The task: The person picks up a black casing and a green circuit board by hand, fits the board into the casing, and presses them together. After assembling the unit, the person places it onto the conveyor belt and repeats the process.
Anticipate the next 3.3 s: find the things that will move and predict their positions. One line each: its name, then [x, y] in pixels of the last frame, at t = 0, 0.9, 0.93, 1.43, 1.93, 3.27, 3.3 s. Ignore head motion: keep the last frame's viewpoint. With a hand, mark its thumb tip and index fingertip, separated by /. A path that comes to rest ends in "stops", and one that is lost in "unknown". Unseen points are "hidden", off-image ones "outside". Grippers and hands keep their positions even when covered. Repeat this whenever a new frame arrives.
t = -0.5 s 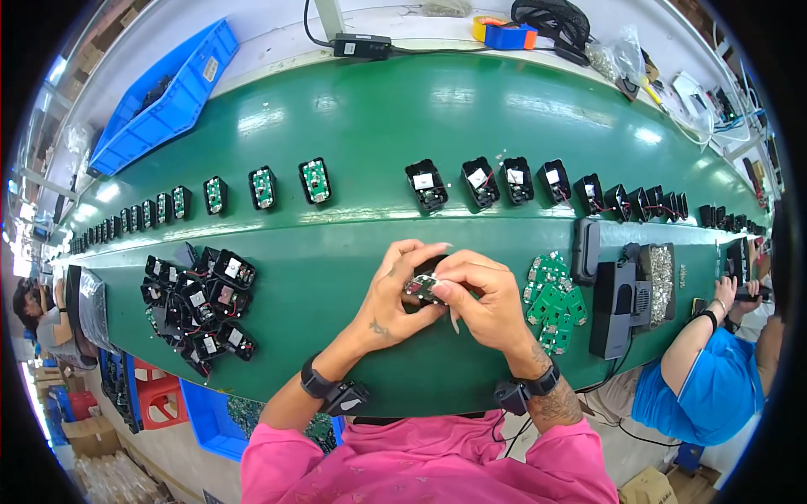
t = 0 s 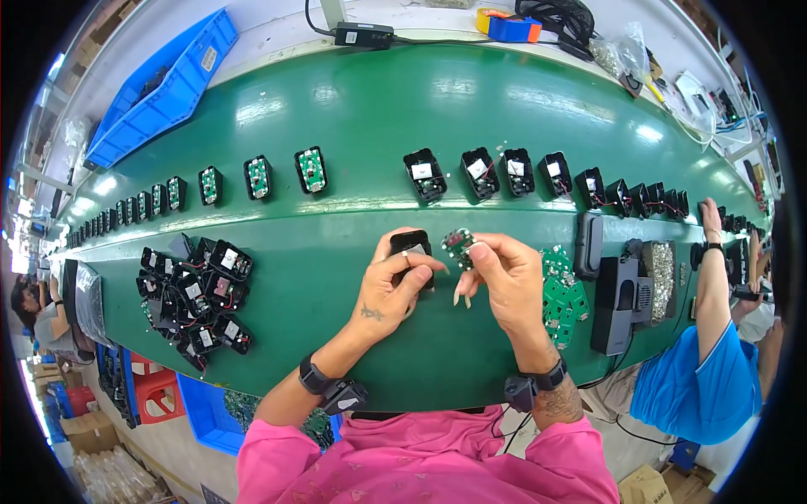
black plastic casing: [411, 255] [423, 256] [422, 255] [428, 262] [427, 261] [418, 254] [418, 254]
green circuit board: [460, 247] [426, 270] [424, 269] [425, 271] [423, 272] [421, 266] [421, 266]
left hand: [431, 277]/[437, 267] [434, 284]/[426, 229] [432, 283]/[424, 229] [432, 280]/[430, 235] [432, 276]/[427, 237] [418, 274]/[416, 231] [418, 273]/[414, 230]
right hand: [477, 246]/[461, 247] [444, 266]/[453, 249] [443, 267]/[452, 250] [436, 275]/[434, 261] [428, 280]/[430, 273] [433, 275]/[438, 271] [434, 274]/[439, 269]

